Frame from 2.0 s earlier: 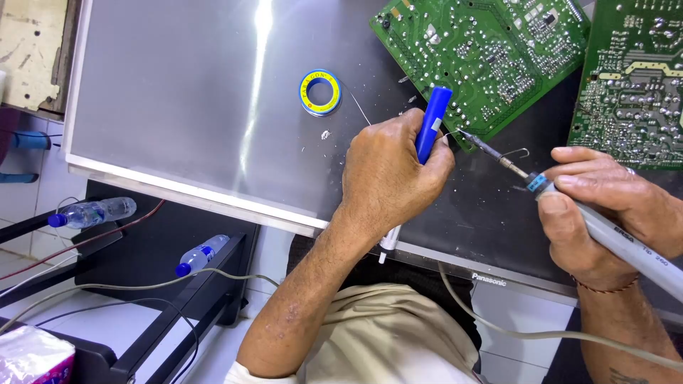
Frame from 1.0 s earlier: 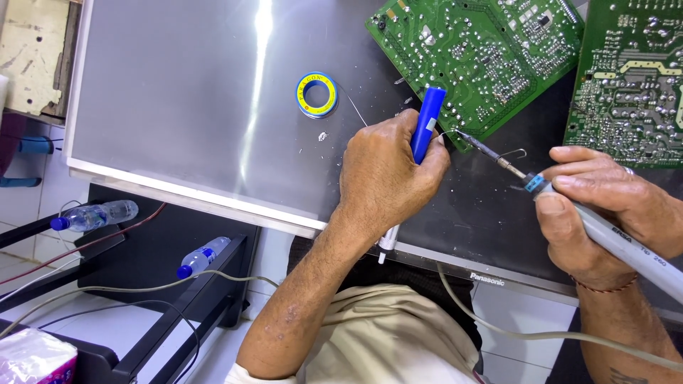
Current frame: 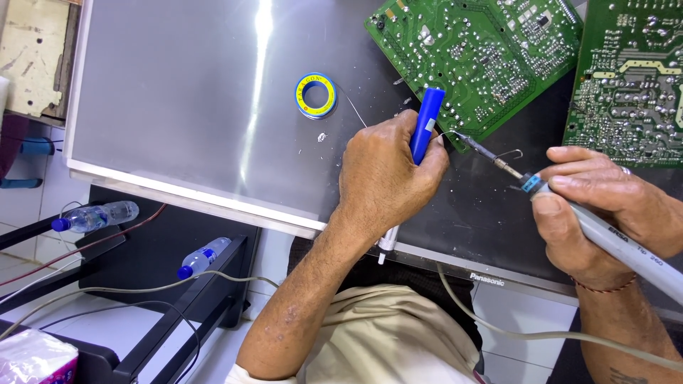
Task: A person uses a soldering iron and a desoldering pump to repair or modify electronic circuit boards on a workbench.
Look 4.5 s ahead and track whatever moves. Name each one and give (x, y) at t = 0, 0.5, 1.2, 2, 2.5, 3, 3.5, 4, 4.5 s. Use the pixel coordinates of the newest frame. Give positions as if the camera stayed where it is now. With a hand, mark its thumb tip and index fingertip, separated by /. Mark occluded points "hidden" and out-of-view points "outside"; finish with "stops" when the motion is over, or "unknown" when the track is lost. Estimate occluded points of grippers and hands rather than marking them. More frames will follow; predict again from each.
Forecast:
blue and silver desoldering pump: (410, 172) (409, 171) (393, 167) (397, 168) stops
left hand: (435, 140)/(413, 158) (432, 143)/(410, 161) (436, 136)/(422, 144) stops
right hand: (543, 196)/(561, 192) (556, 195)/(577, 186) (553, 194)/(573, 186) (545, 193)/(567, 183) (535, 188)/(558, 206) (538, 193)/(559, 185) (547, 191)/(567, 183) (537, 192)/(555, 188) (537, 193)/(555, 190)

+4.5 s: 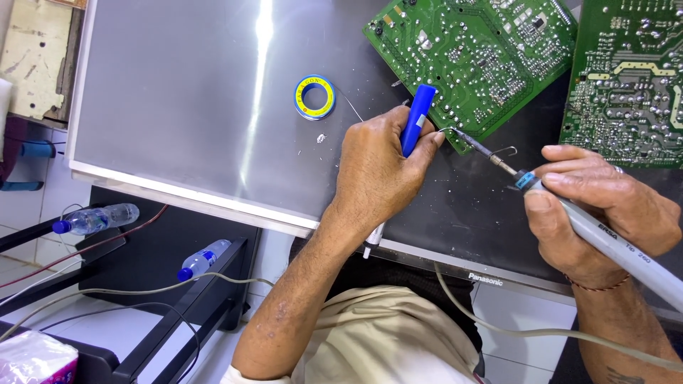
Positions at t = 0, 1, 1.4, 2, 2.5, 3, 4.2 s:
grey soldering iron: (571, 215) (574, 217) (573, 216) (651, 174) outside (674, 283) (667, 284)
blue and silver desoldering pump: (399, 169) (391, 169) (392, 168) (379, 169) (381, 187) (375, 222) (338, 10)
light green circuit board: (472, 58) (472, 58) (472, 58) (472, 58) (472, 58) (472, 58) (496, 47)
thin solder wire strand: (439, 132) (435, 126) (436, 126) (426, 123) (422, 151) (421, 199) (391, 207)
left hand: (439, 134)/(425, 146) (434, 131)/(422, 142) (435, 132)/(423, 142) (430, 133)/(416, 137) (432, 164)/(421, 163) (435, 219)/(428, 213) (417, 1)/(362, 13)
right hand: (534, 193)/(551, 189) (538, 191)/(557, 186) (540, 191)/(558, 184) (647, 173)/(641, 177) outside/(676, 292) outside/(677, 275) outside/(676, 275)

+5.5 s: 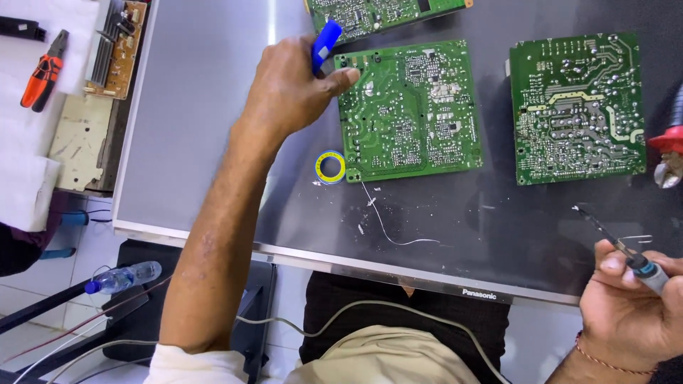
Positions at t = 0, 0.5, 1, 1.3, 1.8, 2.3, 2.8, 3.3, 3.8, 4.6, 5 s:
grey soldering iron: (653, 277) (653, 276) (648, 277) (649, 272) (638, 266) (645, 271) (640, 272) (632, 271) (627, 270) (639, 149) (596, 119)
blue and silver desoldering pump: (309, 80) (335, 78) (355, 60) (359, 34) (319, 80) (325, 85) (320, 95) (321, 94) (323, 95) stops
light green circuit board: (408, 110) (414, 107) (407, 114) (417, 115) (416, 115) (414, 119) (414, 119) (415, 119) (417, 118) stops
left hand: (357, 77)/(319, 80) (367, 86)/(345, 81) (382, 69)/(374, 59) (389, 45)/(369, 32) (369, 97)/(326, 85) (368, 82)/(349, 67) (368, 100)/(347, 72) (370, 97)/(354, 65) (374, 92)/(346, 85) (373, 90)/(341, 91) (375, 93)/(353, 78)
right hand: (675, 280)/(656, 268) (677, 282)/(658, 270) (669, 283)/(653, 268) (674, 280)/(636, 280) (659, 281)/(629, 282) (665, 276)/(635, 278) (655, 275)/(643, 264) (648, 272)/(635, 265) (645, 274)/(631, 262) (659, 150)/(642, 140) (606, 123)/(595, 112)

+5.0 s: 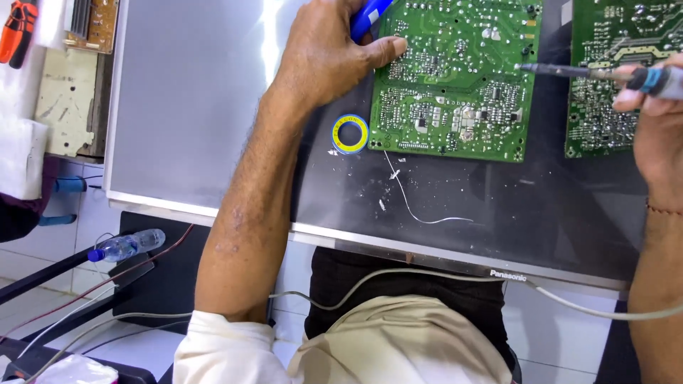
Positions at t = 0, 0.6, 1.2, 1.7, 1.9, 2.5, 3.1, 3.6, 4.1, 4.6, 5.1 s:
grey soldering iron: (660, 82) (626, 114) (629, 107) (638, 107) (631, 107) (635, 103) (631, 109) (616, 134) (613, 133) stops
blue and silver desoldering pump: (344, 45) (305, 37) (287, 70) (293, 79) stops
thin solder wire strand: (410, 210) (410, 210) (410, 210) (410, 210) (410, 210) (370, 180) (467, 58) (471, 92) (469, 96) stops
left hand: (403, 46)/(376, 26) (331, 14)/(313, 25) (321, 64)/(299, 6) (453, 249)/(447, 216) (451, 227)/(454, 200) (368, 187)/(371, 174) (465, 58)/(455, 61) (468, 88)/(457, 83) (473, 91)/(460, 91) stops
right hand: (671, 87)/(660, 73) (649, 109)/(631, 104) (652, 97)/(634, 97) (653, 104)/(643, 96) (650, 101)/(630, 115) (660, 94)/(642, 87) (652, 103)/(643, 92) (630, 127)/(635, 115) (623, 128)/(629, 115) (616, 124)/(624, 114) (613, 125)/(621, 114)

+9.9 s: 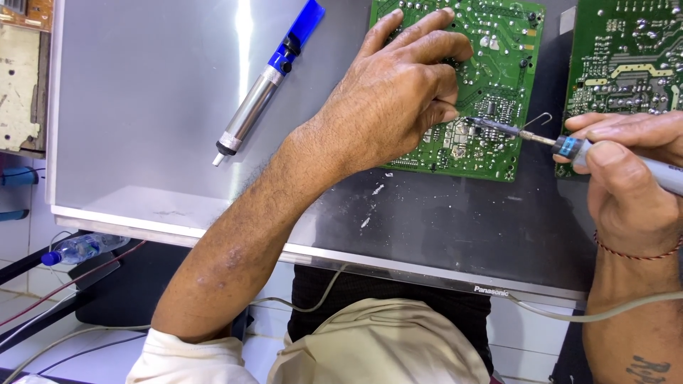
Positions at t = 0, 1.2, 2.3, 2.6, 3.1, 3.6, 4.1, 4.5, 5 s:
left hand: (456, 111)/(445, 110) (455, 110)/(445, 112) (455, 109)/(445, 115) (455, 111)/(443, 115) (456, 108)/(446, 114) (450, 100)/(448, 106) (457, 93)/(446, 94) (454, 94)/(446, 93) (451, 94)/(444, 92)

